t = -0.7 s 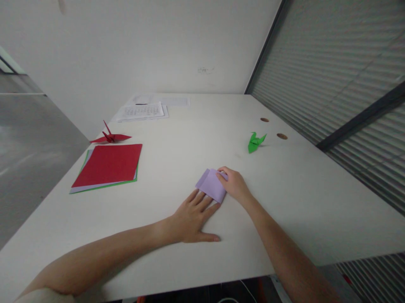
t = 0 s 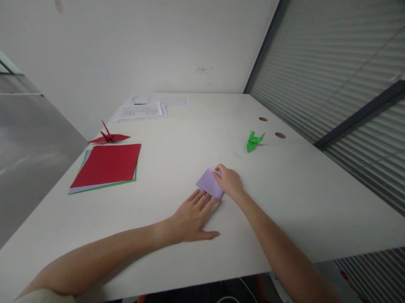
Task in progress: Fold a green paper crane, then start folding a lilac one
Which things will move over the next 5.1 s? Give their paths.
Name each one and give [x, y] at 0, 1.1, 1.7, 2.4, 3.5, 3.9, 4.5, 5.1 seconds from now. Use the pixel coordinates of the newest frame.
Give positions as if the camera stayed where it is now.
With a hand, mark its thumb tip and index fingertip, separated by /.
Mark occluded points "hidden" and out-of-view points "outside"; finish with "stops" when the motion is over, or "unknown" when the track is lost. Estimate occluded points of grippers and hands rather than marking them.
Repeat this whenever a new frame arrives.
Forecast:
left hand: [219, 238]/[219, 199] [215, 215]/[208, 193] [210, 212]/[207, 193] [211, 213]/[198, 188] [214, 215]/[200, 199] [215, 219]/[211, 195] [214, 222]/[212, 196] [216, 225]/[217, 198]
right hand: [214, 172]/[216, 171] [212, 173]/[214, 171] [212, 173]/[214, 171] [212, 173]/[214, 171] [212, 173]/[215, 171] [212, 173]/[215, 171] [212, 173]/[215, 171] [220, 173]/[224, 179]

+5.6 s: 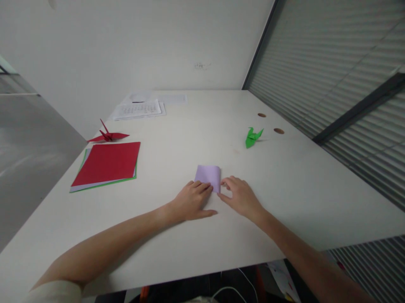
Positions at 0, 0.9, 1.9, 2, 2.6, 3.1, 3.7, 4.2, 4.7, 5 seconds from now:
right hand: [220, 191]/[222, 187] [211, 204]/[207, 188] [221, 183]/[216, 174] [222, 178]/[217, 171] [221, 183]/[215, 177] [226, 184]/[221, 178] [216, 201]/[210, 188] [220, 185]/[215, 174] [219, 191]/[213, 179] [222, 178]/[217, 171]

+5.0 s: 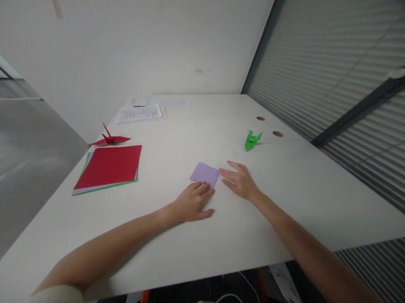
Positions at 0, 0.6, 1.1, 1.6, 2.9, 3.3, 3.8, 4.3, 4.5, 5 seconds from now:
lilac origami paper: [205, 175] [204, 175] [205, 174] [206, 174] [207, 140] [199, 142] [197, 152] [200, 154] [207, 153] [204, 152]
left hand: [213, 212]/[214, 191] [213, 212]/[214, 191] [212, 213]/[215, 191] [215, 213]/[212, 185] [206, 140]/[208, 138] [195, 142]/[195, 147] [179, 130]/[177, 143] [171, 127]/[186, 140] [187, 138]/[197, 142] [199, 155]/[190, 131]
right hand: [222, 181]/[216, 173] [216, 192]/[209, 181] [214, 183]/[208, 179] [214, 179]/[208, 178] [202, 149]/[198, 145] [206, 153]/[199, 142] [217, 149]/[218, 145] [219, 149]/[221, 149] [217, 149]/[219, 149] [222, 144]/[215, 140]

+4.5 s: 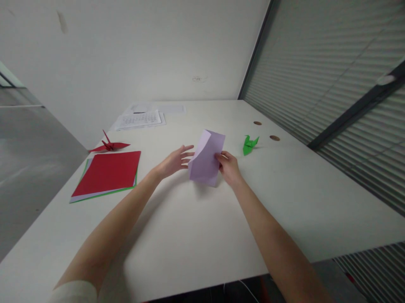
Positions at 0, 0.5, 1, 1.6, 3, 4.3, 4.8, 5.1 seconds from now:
lilac origami paper: [205, 158] [202, 157] [202, 159] [205, 170] [199, 176] [196, 180] stops
left hand: [184, 144]/[195, 148] [197, 160]/[188, 137] [197, 160]/[195, 158] [195, 164]/[198, 156] [191, 180]/[199, 177] [196, 203]/[199, 194] [195, 205]/[201, 198] [192, 200]/[200, 199]
right hand: [214, 154]/[216, 154] [219, 149]/[213, 146] [206, 158]/[206, 155] [209, 158]/[211, 162] [203, 175]/[203, 171] [212, 190]/[208, 191] [207, 175]/[207, 176] [207, 176]/[207, 174]

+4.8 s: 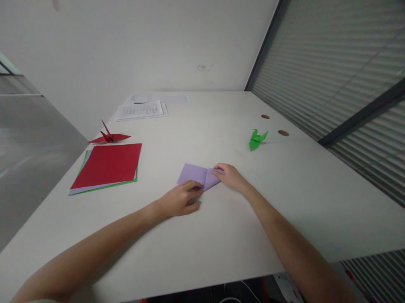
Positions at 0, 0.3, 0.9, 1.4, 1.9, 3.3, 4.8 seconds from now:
left hand: [199, 203]/[205, 195] [195, 198]/[204, 196] [204, 200]/[209, 193] [198, 196]/[211, 191] [199, 198]/[211, 191] [202, 199]/[213, 192] [214, 205]/[211, 195]
right hand: [212, 171]/[212, 172] [212, 172]/[211, 170] [212, 171]/[212, 169] [212, 171]/[212, 170] [212, 171]/[211, 171] [210, 169]/[212, 170] [218, 169]/[220, 168]

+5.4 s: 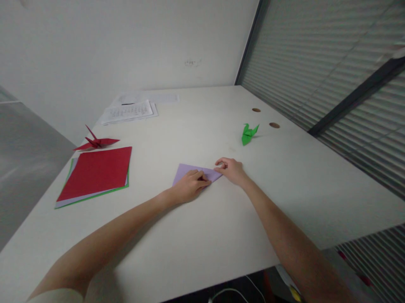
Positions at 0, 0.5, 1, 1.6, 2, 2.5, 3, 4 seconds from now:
right hand: [215, 169]/[215, 166] [215, 167]/[217, 166] [214, 172]/[215, 167] [217, 169]/[222, 172] [221, 170]/[224, 170] stops

